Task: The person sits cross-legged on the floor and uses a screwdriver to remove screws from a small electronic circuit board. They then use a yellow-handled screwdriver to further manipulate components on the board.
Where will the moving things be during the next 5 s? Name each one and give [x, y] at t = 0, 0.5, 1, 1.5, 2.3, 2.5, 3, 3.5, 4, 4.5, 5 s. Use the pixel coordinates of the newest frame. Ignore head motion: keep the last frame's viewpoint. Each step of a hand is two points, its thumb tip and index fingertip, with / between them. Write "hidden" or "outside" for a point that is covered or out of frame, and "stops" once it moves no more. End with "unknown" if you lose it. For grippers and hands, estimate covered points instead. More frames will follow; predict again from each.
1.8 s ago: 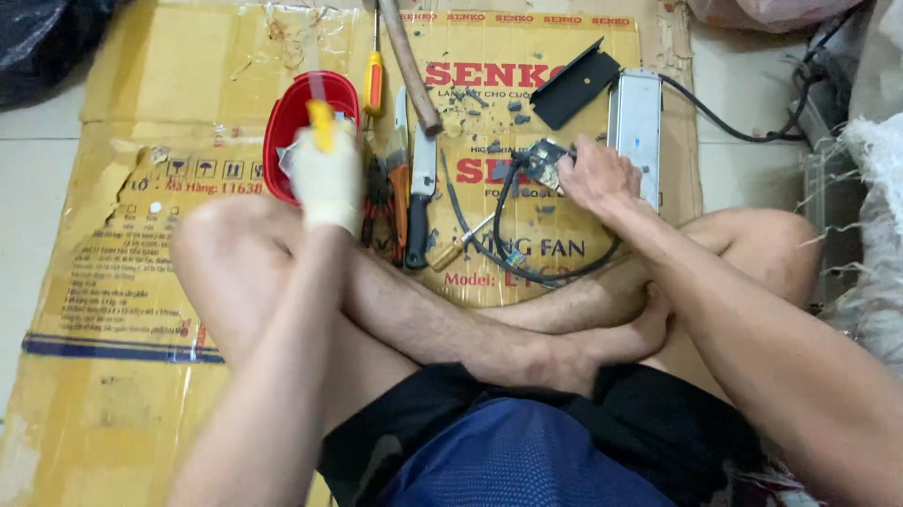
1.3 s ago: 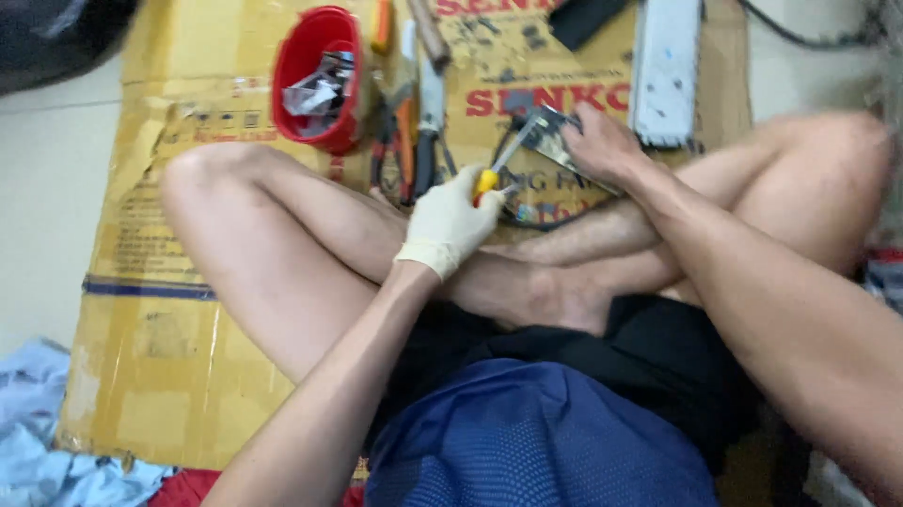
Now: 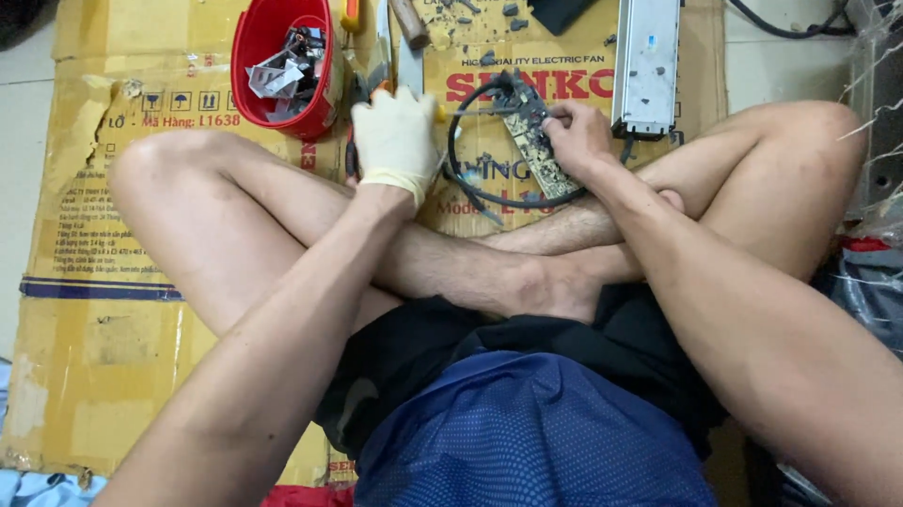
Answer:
yellow and red handled screwdriver: [435, 113] [480, 152] [489, 145] [489, 146] [488, 146] [490, 146] [490, 148] [490, 147] [494, 157] [490, 153] [487, 149]
left hand: [426, 124]/[426, 112] [477, 173]/[472, 154] [480, 164]/[473, 148] [480, 164]/[474, 149] [480, 164]/[474, 147] [480, 163]/[475, 147] [481, 166]/[475, 150] [480, 165]/[474, 151] [486, 145]/[483, 172] [488, 156]/[481, 169] [480, 170]/[460, 154]

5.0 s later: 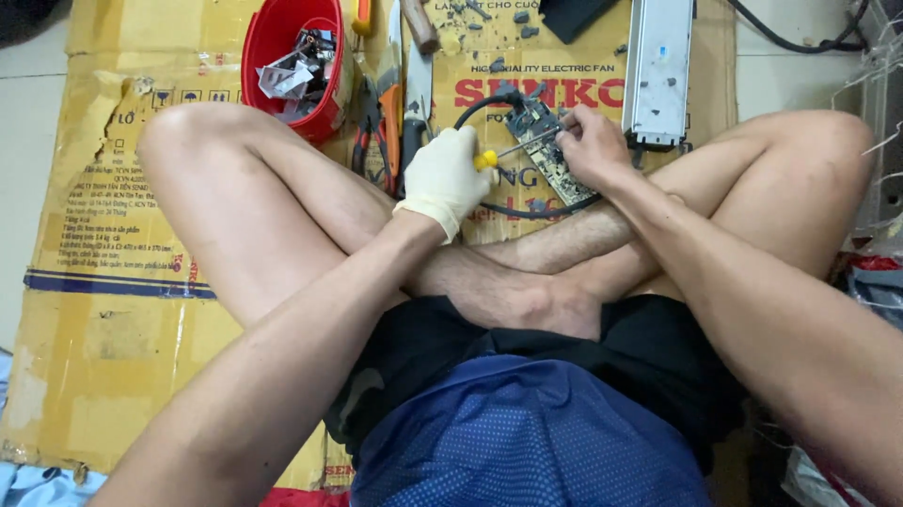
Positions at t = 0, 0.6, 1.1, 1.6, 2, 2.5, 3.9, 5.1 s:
left hand: [491, 176]/[471, 159] [494, 184]/[472, 160] [492, 176]/[468, 163] [497, 182]/[472, 156] [497, 164]/[471, 148] [491, 180]/[470, 151] [485, 180]/[457, 151] [472, 153]/[465, 162]

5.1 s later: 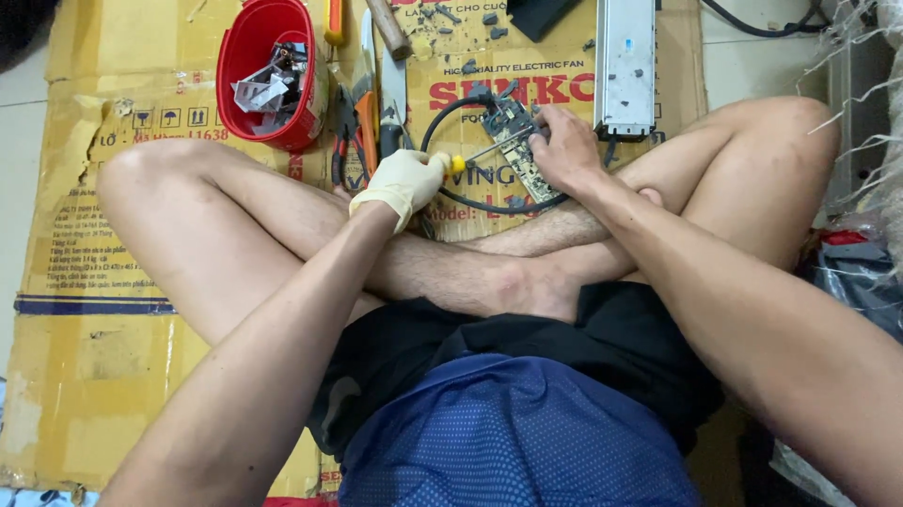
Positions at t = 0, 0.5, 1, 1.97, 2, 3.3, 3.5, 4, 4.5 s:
yellow and red handled screwdriver: [466, 161] [462, 158] [466, 159] [466, 161] [466, 163] [471, 188] [471, 188] [474, 176] [371, 101]
circuit board with black cable: [521, 146] [518, 147] [516, 148] [524, 144] [524, 143] [515, 116] [514, 114] [517, 116] [504, 106]
left hand: [444, 160]/[440, 169] [453, 151]/[434, 159] [458, 169]/[441, 163] [458, 167]/[446, 175] [458, 169]/[446, 178] [223, 35]/[224, 48] [300, 71]/[282, 64] [465, 197]/[458, 194] [385, 105]/[369, 109]
right hand: [533, 138]/[533, 131] [531, 139]/[532, 129] [528, 139]/[532, 130] [542, 126]/[535, 120] [544, 125]/[537, 119] [530, 124]/[531, 105] [521, 132]/[530, 91] [530, 145]/[541, 95] [486, 161]/[496, 124]

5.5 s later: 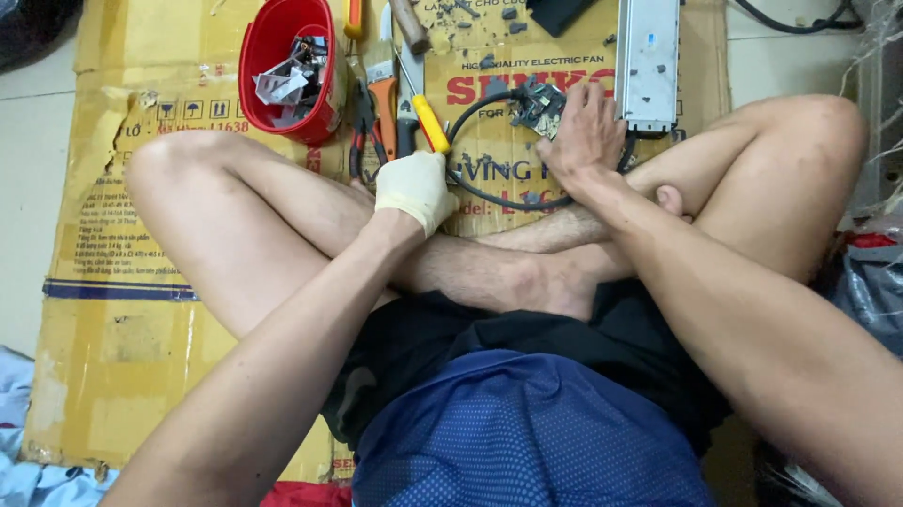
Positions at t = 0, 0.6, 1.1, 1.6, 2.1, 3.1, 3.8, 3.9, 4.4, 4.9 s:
circuit board with black cable: [545, 110] [526, 123] [530, 123] [527, 123] [529, 121] [526, 123] [525, 122] [527, 123] [542, 120] [531, 118]
left hand: [443, 196]/[435, 177] [430, 163]/[419, 178] [484, 138]/[476, 148] [487, 141]/[487, 142] [483, 139]/[483, 136] [487, 140]/[486, 141] [488, 130]/[485, 136] [487, 128]/[483, 138] [530, 125]/[526, 128] [480, 152]/[482, 139]
right hand: [549, 140]/[578, 90] [533, 149]/[548, 102] [535, 147]/[554, 101] [533, 147]/[545, 105] [532, 145]/[545, 101] [531, 146]/[542, 103] [531, 146]/[544, 101] [534, 146]/[545, 101] [543, 149]/[547, 115] [536, 144]/[549, 108]

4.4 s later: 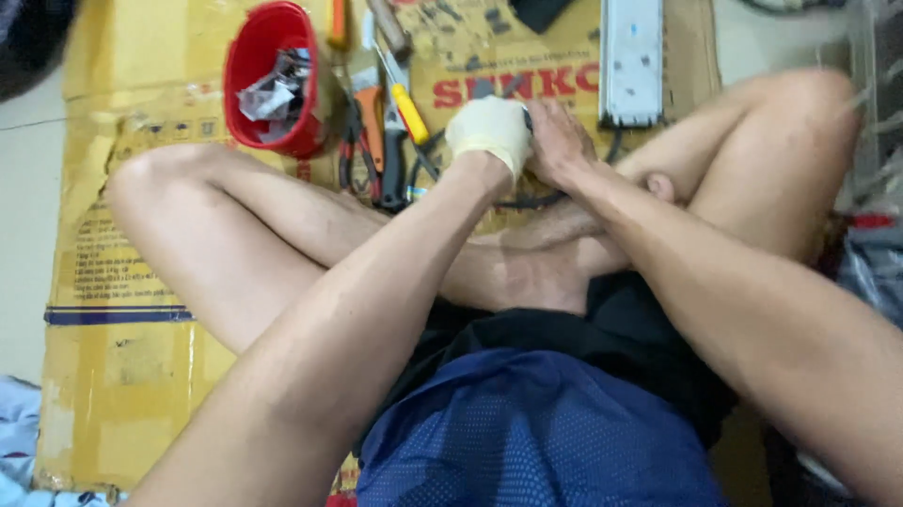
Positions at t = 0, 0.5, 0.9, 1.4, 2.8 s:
circuit board with black cable: [528, 121] [515, 121] [512, 125] stops
small wooden-handled screwdriver: hidden [478, 137] [478, 142] hidden [469, 156]
left hand: [513, 128]/[510, 132] [465, 159]/[466, 146] [467, 150]/[471, 150] [468, 141]/[464, 145] [458, 166]/[461, 172]
right hand: [531, 150]/[532, 116] [522, 146]/[533, 109] [522, 146]/[530, 100] [524, 148]/[529, 104] [488, 140]/[531, 112]

